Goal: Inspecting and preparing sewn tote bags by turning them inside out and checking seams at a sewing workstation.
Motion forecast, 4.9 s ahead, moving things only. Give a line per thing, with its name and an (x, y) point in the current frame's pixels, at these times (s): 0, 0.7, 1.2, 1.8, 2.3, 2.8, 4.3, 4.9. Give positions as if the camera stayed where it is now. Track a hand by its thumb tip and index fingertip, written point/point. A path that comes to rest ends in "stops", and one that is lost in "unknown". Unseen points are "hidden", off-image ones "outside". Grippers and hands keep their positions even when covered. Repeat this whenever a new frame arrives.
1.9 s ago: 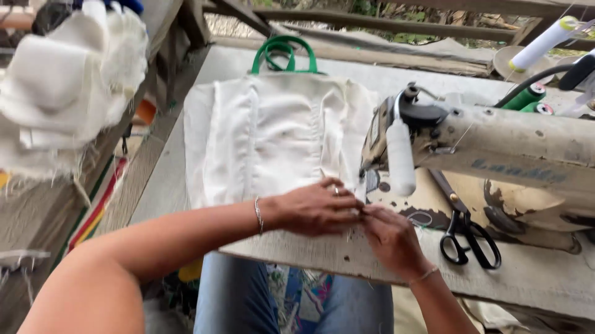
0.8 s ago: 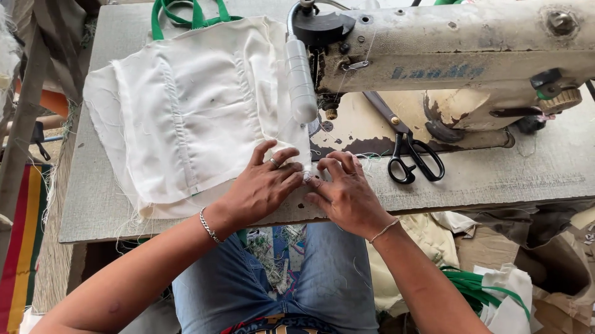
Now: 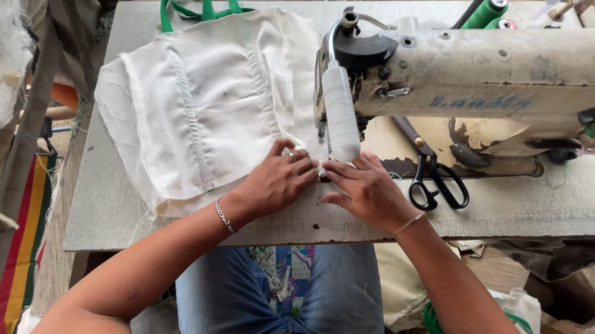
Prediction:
white tote bag with green handles: (216, 107) (208, 95) (214, 93) (205, 91) (199, 91) (199, 97) (224, 197) (216, 186)
left hand: (318, 175)/(314, 175) (317, 152)/(313, 153) (320, 152)/(316, 153) (314, 149)/(314, 149) (310, 146)/(306, 152) (313, 148)/(307, 154) (173, 209)/(161, 183) (147, 194)/(140, 185)
right hand: (321, 198)/(325, 173) (318, 176)/(322, 150) (458, 166)/(424, 165) unknown

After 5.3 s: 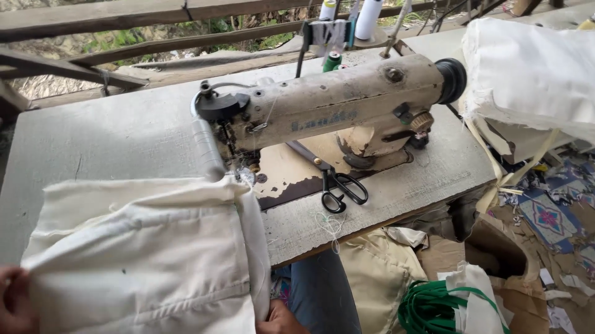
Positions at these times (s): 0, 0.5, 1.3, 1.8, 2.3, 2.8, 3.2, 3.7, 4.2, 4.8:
white tote bag with green handles: (149, 260) (127, 274) (114, 270) (126, 282) (131, 284) (135, 288) (123, 259) (136, 260) (140, 256) (147, 266)
left hand: (25, 279)/(25, 268) (37, 263)/(21, 278) (233, 223)/(237, 206) (244, 245)/(241, 208) (237, 253)/(243, 216) (235, 260)/(241, 221) (224, 228)/(235, 195) (218, 328)/(242, 320) (213, 316)/(225, 302) outside/(252, 325)
right hand: (242, 319)/(234, 312) (238, 326)/(233, 328) (218, 326)/(213, 327) (244, 332)/outside (258, 314)/(250, 315) (265, 322)/(262, 325) (255, 285)/(262, 296) (273, 298)/(254, 299) (260, 316)/(254, 306) (263, 324)/(270, 306)

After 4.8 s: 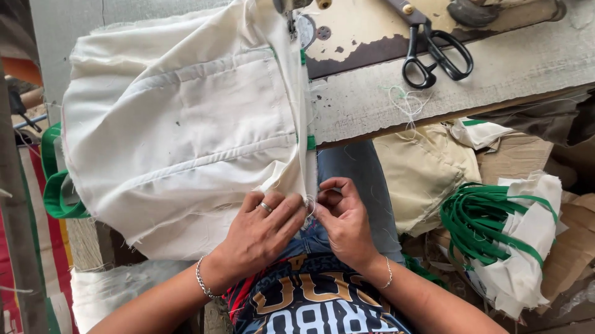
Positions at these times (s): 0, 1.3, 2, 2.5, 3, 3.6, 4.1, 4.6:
white tote bag with green handles: (191, 130) (179, 135) (175, 121) (168, 77) (163, 10) (152, 8) (165, 18) (163, 29)
left hand: (293, 215)/(303, 205) (269, 153)/(256, 149) (241, 154)/(263, 142) (238, 104)/(261, 93) (234, 33)/(250, 17) (278, 91)/(265, 97) (292, 99)/(286, 97) (286, 101)/(287, 100)
right hand: (312, 204)/(321, 190) (301, 206)/(298, 204) (311, 210)/(301, 209) (305, 147)/(297, 147) (292, 74)/(292, 71) (297, 109)/(296, 84) (302, 116)/(300, 91) (300, 113)/(297, 92)

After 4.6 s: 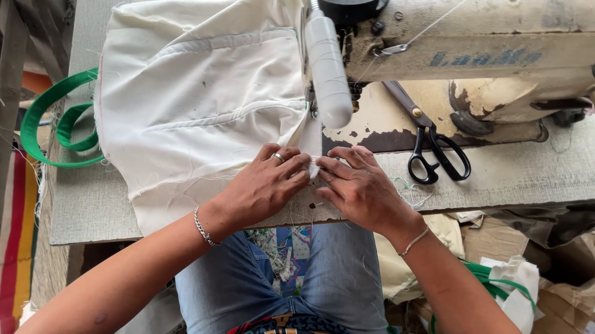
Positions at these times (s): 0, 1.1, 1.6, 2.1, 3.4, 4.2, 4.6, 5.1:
white tote bag with green handles: (205, 102) (194, 77) (192, 71) (187, 79) (188, 190) (194, 174) (203, 196) (206, 208)
left hand: (304, 181)/(304, 179) (306, 133)/(305, 132) (304, 128)/(299, 134) (297, 125)/(295, 135) (61, 168)/(52, 190) (114, 139)/(104, 120) (87, 153)/(104, 120) (296, 219)/(303, 175)
right hand: (315, 192)/(314, 171) (308, 153)/(318, 125) unknown

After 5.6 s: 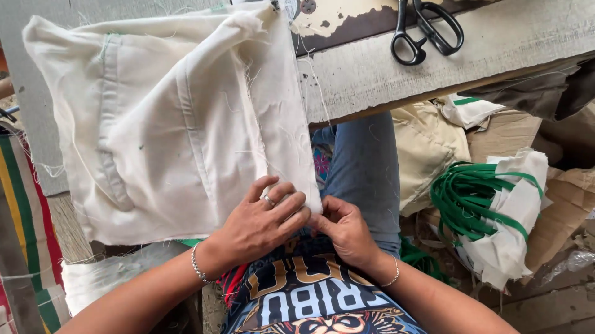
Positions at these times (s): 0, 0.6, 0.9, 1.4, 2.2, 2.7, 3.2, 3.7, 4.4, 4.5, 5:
white tote bag with green handles: (177, 125) (180, 131) (178, 130) (178, 129) (185, 133) (178, 134) (177, 136) (170, 137) (185, 129) (183, 129) (168, 116)
left hand: (304, 219)/(303, 211) (298, 211)/(305, 200) (295, 211)/(298, 207) (295, 208)/(302, 208) (302, 217)/(310, 212) (304, 216)/(307, 216) (292, 176)/(295, 147) (250, 152)/(259, 112) (256, 140)/(272, 106) (254, 142)/(271, 109) (250, 127)/(266, 90)
right hand: (307, 217)/(313, 220) (328, 171)/(297, 169) (343, 185)/(292, 168) (291, 207)/(291, 179) (311, 217)/(311, 212) (322, 218)/(324, 200) (318, 218)/(318, 214) (318, 237)/(309, 229) (334, 226)/(321, 225) (334, 232)/(321, 227) (321, 204)/(317, 206)

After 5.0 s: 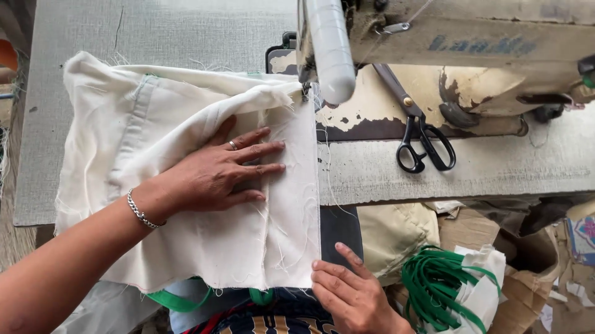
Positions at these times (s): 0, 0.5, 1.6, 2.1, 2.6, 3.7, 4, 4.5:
white tote bag with green handles: (191, 176) (193, 122) (187, 42) (198, 17) (199, 18) (70, 139) (73, 157) (67, 156)
black-handled scissors: (415, 114) (415, 114) (415, 114) (415, 114) (415, 114) (396, 183) (314, 267) (386, 219)
left hand: (263, 198)/(285, 168) (262, 135)/(285, 110) (283, 154)/(301, 138) (283, 109)/(297, 97) (285, 115)/(299, 96) (231, 197)/(229, 149) (218, 208)/(213, 185) (216, 213)/(216, 193)
right hand: (319, 292)/(312, 291) (314, 212)/(309, 215) (308, 152)/(305, 135) (319, 132)/(328, 106) (487, 126)/(519, 110) (411, 220)/(415, 202) (327, 302)/(325, 272) (376, 239)/(389, 228)

